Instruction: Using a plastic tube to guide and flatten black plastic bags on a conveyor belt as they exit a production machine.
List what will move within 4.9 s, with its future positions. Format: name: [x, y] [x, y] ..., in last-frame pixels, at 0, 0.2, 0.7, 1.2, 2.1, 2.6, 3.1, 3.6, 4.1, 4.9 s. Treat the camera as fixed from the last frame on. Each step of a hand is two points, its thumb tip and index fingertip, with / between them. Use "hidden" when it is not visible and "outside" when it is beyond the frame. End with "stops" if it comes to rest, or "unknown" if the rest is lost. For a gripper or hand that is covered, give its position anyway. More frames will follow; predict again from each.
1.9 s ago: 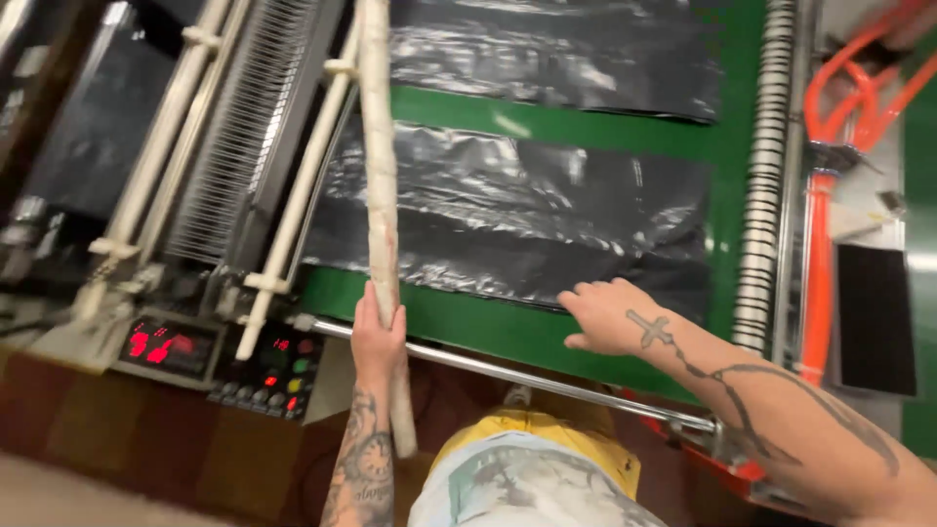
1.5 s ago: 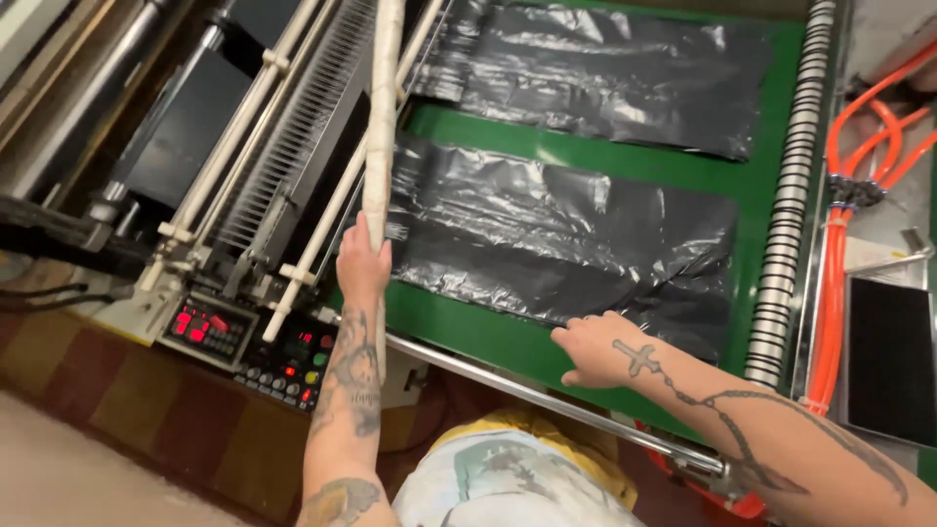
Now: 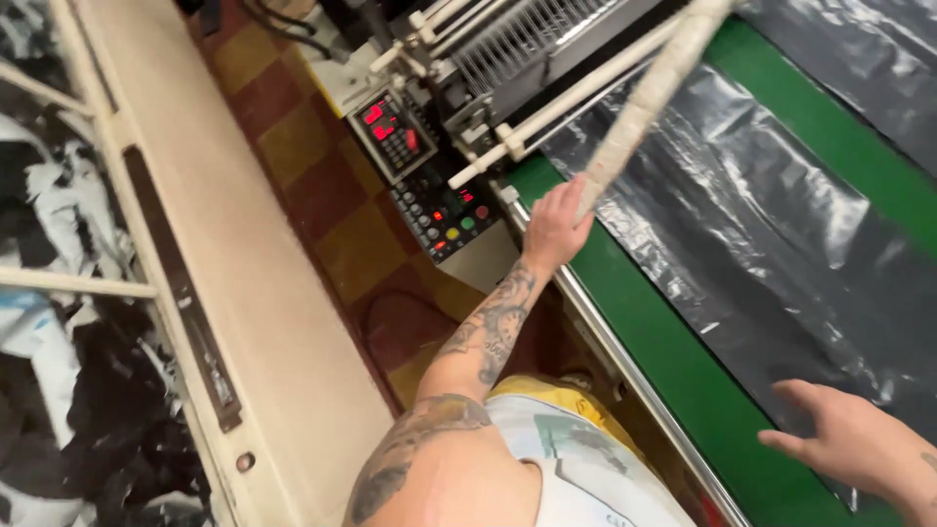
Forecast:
white plastic tube: [622, 139] [607, 131] outside [703, 276] [772, 116] outside [640, 145] [597, 156] [900, 297] [625, 176]
left hand: [594, 212]/[583, 177] [588, 197]/[574, 156] [936, 371]/outside [620, 314]/[646, 277] [740, 168]/[740, 120] outside [578, 242]/[572, 203] [572, 231]/[555, 192] [889, 326]/[891, 281] [568, 243]/[564, 204]
right hand: [762, 435]/[778, 390] [740, 423]/[760, 364] [747, 435]/[777, 427] [764, 420]/[782, 398] [755, 418]/[776, 391] [783, 459]/[773, 461] [781, 433]/[780, 430] [775, 424]/[766, 410] [768, 441]/[778, 448] [770, 431]/[769, 427]

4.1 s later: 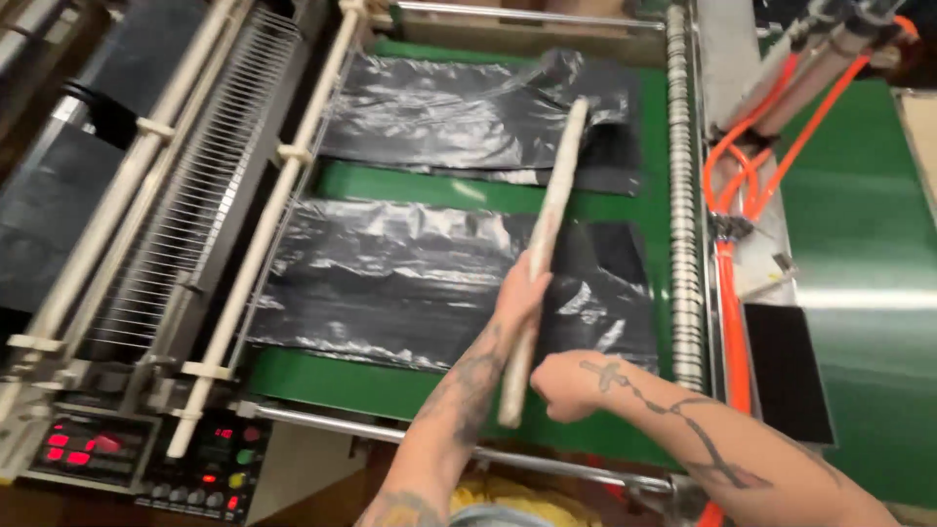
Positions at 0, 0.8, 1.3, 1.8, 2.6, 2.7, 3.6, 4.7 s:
white plastic tube: [542, 252] [334, 313] [321, 312] [562, 237] [298, 302] [287, 310] [296, 304] [297, 295]
left hand: [552, 272]/[532, 246] [337, 396]/[308, 371] [344, 389]/[309, 369] [571, 267]/[550, 243] [341, 395]/[299, 379] [338, 400]/[297, 386] [327, 395]/[286, 378] [330, 399]/[292, 380]
right hand: [555, 408]/[566, 406] [546, 404]/[548, 400] [531, 406]/[533, 371] [548, 408]/[548, 393] [537, 406]/[536, 383] [536, 418]/[538, 393] [502, 342]/[525, 346] [769, 226]/[772, 234]

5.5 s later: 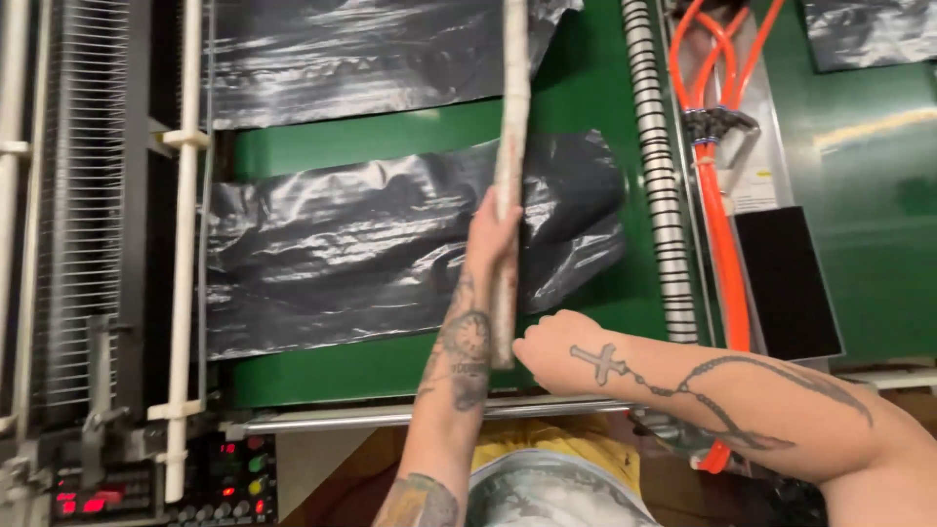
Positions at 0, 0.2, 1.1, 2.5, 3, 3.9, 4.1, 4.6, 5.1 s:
white plastic tube: [509, 168] [497, 211] [252, 316] [517, 246] [264, 314] [519, 164] [541, 168] [307, 297] [242, 260]
left hand: [523, 204]/[495, 183] [497, 241]/[487, 217] [307, 390]/[264, 381] [525, 288]/[500, 245] [325, 379]/[276, 371] [520, 200]/[517, 185] [553, 178]/[533, 164] [346, 387]/[304, 370] [296, 336]/[248, 322]
right hand: [539, 376]/[542, 356] [537, 363]/[539, 345] [539, 350]/[539, 328] [549, 360]/[561, 345] [547, 347]/[547, 320] [560, 369]/[563, 359] [568, 384]/[577, 382] [546, 361]/[560, 343] [545, 363]/[546, 344]

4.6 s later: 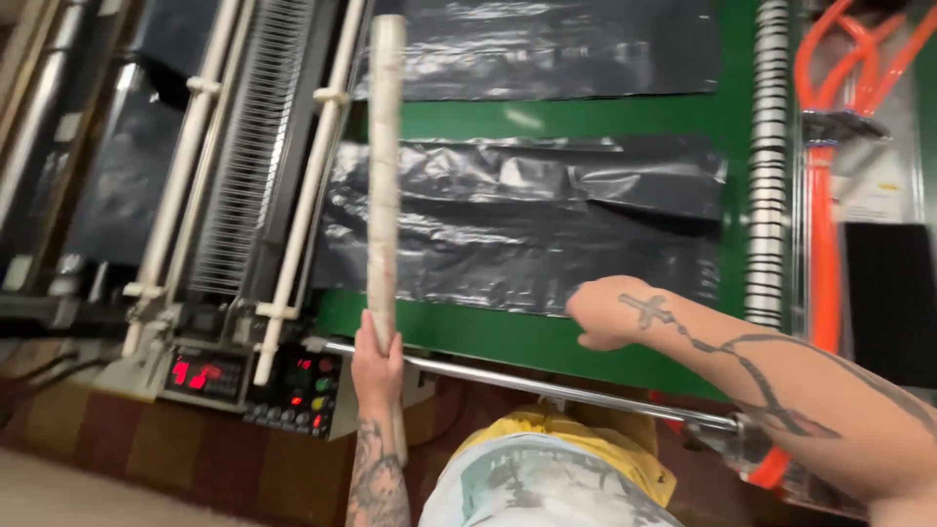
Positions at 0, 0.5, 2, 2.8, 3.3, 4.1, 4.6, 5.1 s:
white plastic tube: [382, 249] [338, 208] [328, 237] [642, 185] [419, 260] [428, 198] [548, 227] [343, 230]
left hand: [398, 335]/[367, 311] [367, 283]/[332, 261] [365, 295]/[326, 277] [650, 210]/[631, 188] [413, 346]/[388, 316] [446, 224]/[417, 207] [536, 288]/[523, 244] [378, 311]/[341, 294]
right hand: [584, 343]/[601, 331] [583, 345]/[588, 330] [566, 335]/[567, 306] [537, 331]/[551, 316] [455, 327]/[433, 252] [520, 343]/[517, 304] [584, 332]/[601, 336] [575, 342]/[583, 331]

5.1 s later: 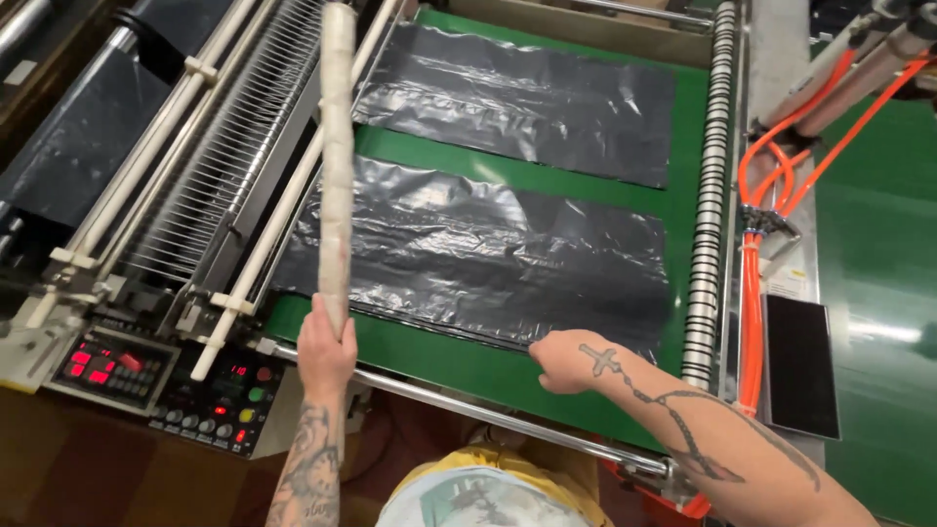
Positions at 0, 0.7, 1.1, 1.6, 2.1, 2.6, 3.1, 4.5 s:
white plastic tube: [335, 234] [435, 198] [603, 239] [343, 237] [314, 230] [596, 211] [413, 238] [563, 238]
left hand: [351, 321]/[319, 297] [445, 237]/[421, 211] [605, 261]/[592, 231] [349, 328]/[320, 297] [334, 294]/[297, 267] [606, 235]/[584, 209] [407, 307]/[384, 273] [565, 256]/[553, 235]
right hand: [546, 377]/[552, 368] [554, 355]/[565, 357] [559, 375]/[560, 368] [548, 361]/[550, 345] [534, 388]/[525, 331] [580, 360]/[588, 333] [551, 357]/[555, 339] [552, 384]/[559, 378]

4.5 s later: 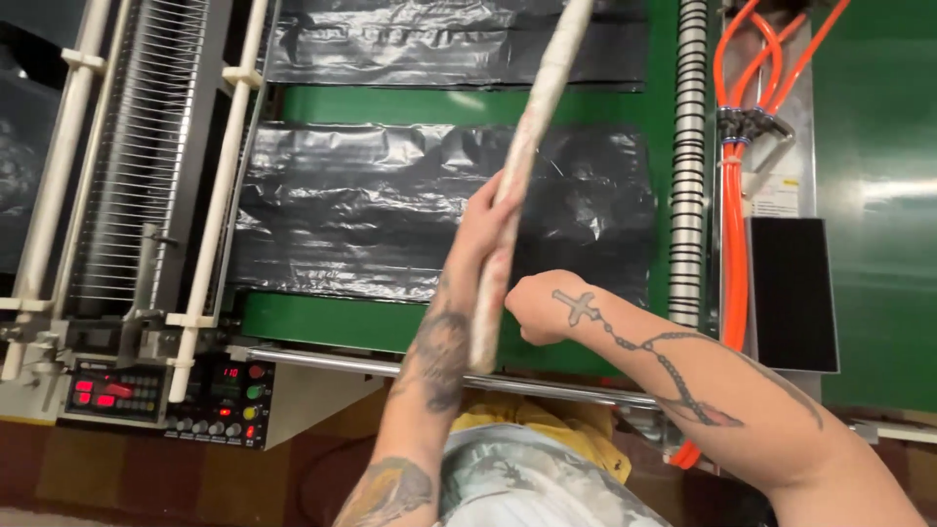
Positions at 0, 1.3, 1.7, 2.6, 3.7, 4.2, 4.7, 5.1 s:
white plastic tube: [518, 168] [471, 140] [522, 186] [264, 268] [268, 236] [286, 242] [278, 257] [297, 153]
left hand: [522, 190]/[508, 166] [487, 165]/[467, 142] [525, 224]/[513, 191] [317, 337]/[279, 317] [314, 331]/[279, 314] [322, 328]/[286, 312] [315, 323]/[277, 308] [330, 205]/[287, 179]
right hand: [526, 332]/[534, 324] [513, 291]/[517, 270] [517, 262]/[518, 243] [553, 247]/[547, 217] [529, 375]/[564, 398] [515, 375]/[557, 399] [521, 374]/[553, 391] [523, 369]/[549, 380]

